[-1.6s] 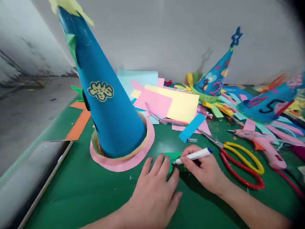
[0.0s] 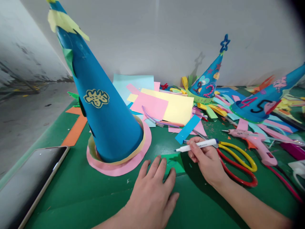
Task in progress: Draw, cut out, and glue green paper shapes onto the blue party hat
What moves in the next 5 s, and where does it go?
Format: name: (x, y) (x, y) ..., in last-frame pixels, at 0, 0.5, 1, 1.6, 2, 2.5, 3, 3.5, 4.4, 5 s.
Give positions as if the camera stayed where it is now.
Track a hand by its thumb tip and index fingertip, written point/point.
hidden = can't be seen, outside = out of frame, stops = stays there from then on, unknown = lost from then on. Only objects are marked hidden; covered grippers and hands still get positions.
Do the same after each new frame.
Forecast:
white marker with blue end: (197, 145) (204, 145) (199, 153) (196, 153) (195, 153) (190, 157) (189, 157) (194, 153) (192, 154) (192, 154)
left hand: (177, 192)/(176, 172) (175, 192)/(176, 172) (174, 192)/(176, 172) (170, 191)/(175, 172) (177, 194)/(176, 174) stops
right hand: (190, 143)/(189, 148) (195, 142)/(193, 146) (188, 152)/(188, 154) (185, 154)/(185, 155) (185, 153)/(185, 159) (180, 159)/(181, 162) (179, 159)/(180, 163) (184, 152)/(186, 158) (182, 154)/(185, 159) (182, 154)/(184, 159)

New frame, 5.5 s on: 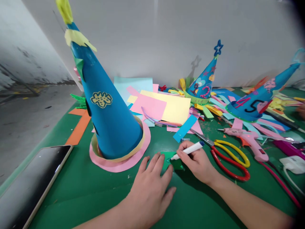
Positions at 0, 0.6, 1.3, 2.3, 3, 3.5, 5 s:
white marker with blue end: (188, 151) (187, 151) (186, 152) (196, 146) (190, 149) (191, 149) (189, 151)
right hand: (178, 152)/(181, 157) (177, 153)/(180, 157) (176, 153)/(179, 157) (187, 145)/(185, 145) (180, 148)/(183, 154) (180, 149)/(183, 155) (179, 150)/(182, 156)

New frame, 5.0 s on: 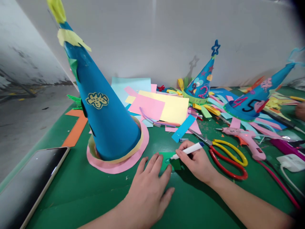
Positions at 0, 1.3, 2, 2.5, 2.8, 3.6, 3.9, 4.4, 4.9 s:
white marker with blue end: (187, 151) (197, 142) (203, 141) (198, 145) (204, 144) (220, 137) (226, 136) (206, 145) (192, 146)
clear marker cap: (184, 140) (184, 140) (184, 140) (184, 140) (184, 140) hidden hidden (171, 153) (174, 153)
small green paper rectangle: (169, 161) (169, 161) (169, 161) (170, 161) (169, 162) (178, 160) stops
left hand: (172, 187)/(172, 168) (171, 186)/(173, 167) (172, 187)/(172, 168) (171, 186)/(170, 169) (171, 186)/(171, 168) (187, 137)/(186, 141) (186, 141)/(185, 140) (171, 156)/(176, 151) (170, 156)/(175, 154)
right hand: (177, 151)/(180, 156) (189, 139)/(189, 145) (197, 138)/(190, 133) (190, 153)/(188, 134) (198, 146)/(195, 132) (214, 134)/(206, 131) (224, 133)/(219, 134) (201, 143)/(200, 148) (186, 143)/(188, 150)

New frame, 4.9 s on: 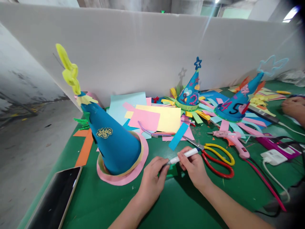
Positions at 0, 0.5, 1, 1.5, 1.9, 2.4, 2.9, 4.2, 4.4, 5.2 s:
white marker with blue end: (184, 156) (176, 145) (173, 148) stops
clear marker cap: (170, 162) (166, 149) (163, 151) stops
small green paper rectangle: (172, 169) (172, 169) (172, 169) (164, 170) (165, 171) (165, 173) (171, 162) (164, 170) (162, 169) (168, 152)
scissors with red and yellow handles: (209, 153) (209, 153) (209, 153) (209, 153) (209, 153) (209, 153) (209, 153) (212, 156) (219, 150) (201, 151)
left hand: (167, 165)/(171, 164) (165, 150)/(166, 153) (164, 187)/(166, 180) (166, 193)/(166, 182) (164, 193)/(166, 183) (165, 193)/(166, 183) (167, 179)/(166, 174) (166, 175)/(165, 181) (165, 174)/(165, 182) (178, 172)/(172, 190)
right hand: (178, 153)/(181, 159) (178, 150)/(174, 152) (181, 164)/(176, 159) (174, 165)/(173, 166) (175, 161)/(172, 163) (174, 160)/(174, 165) (186, 156)/(183, 157) (221, 158)/(224, 160) (226, 158)/(227, 159) (181, 153)/(186, 148)

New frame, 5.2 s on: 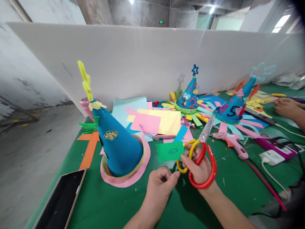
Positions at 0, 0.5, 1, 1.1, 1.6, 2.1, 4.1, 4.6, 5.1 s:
small green paper rectangle: (170, 151) (166, 146) (151, 137) (151, 137) (157, 140) (159, 142) (162, 145) (158, 141) (156, 141)
scissors with red and yellow handles: (200, 151) (196, 148) (186, 171) (185, 177) (180, 178) (180, 177) hidden hidden hidden
left hand: (180, 171)/(174, 188) (171, 151)/(167, 155) (157, 142)/(153, 141) (157, 142)/(153, 141) (161, 145)/(160, 141) (163, 146)/(161, 143) (166, 149)/(166, 149) (159, 145)/(160, 151) (165, 148)/(164, 152)
right hand: (182, 153)/(186, 149) (181, 153)/(182, 148) (186, 185)/(177, 174) (184, 181)/(176, 181) (177, 181)/(169, 182) (177, 173)/(170, 180) unknown

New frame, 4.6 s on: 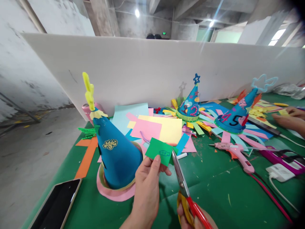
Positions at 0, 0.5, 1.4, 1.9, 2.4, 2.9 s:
small green paper rectangle: (160, 151) (157, 151) (167, 154) (169, 156) stops
left hand: (160, 156)/(161, 163) (166, 160)/(166, 164) (172, 166)/(175, 166) (174, 169)/(178, 169) stops

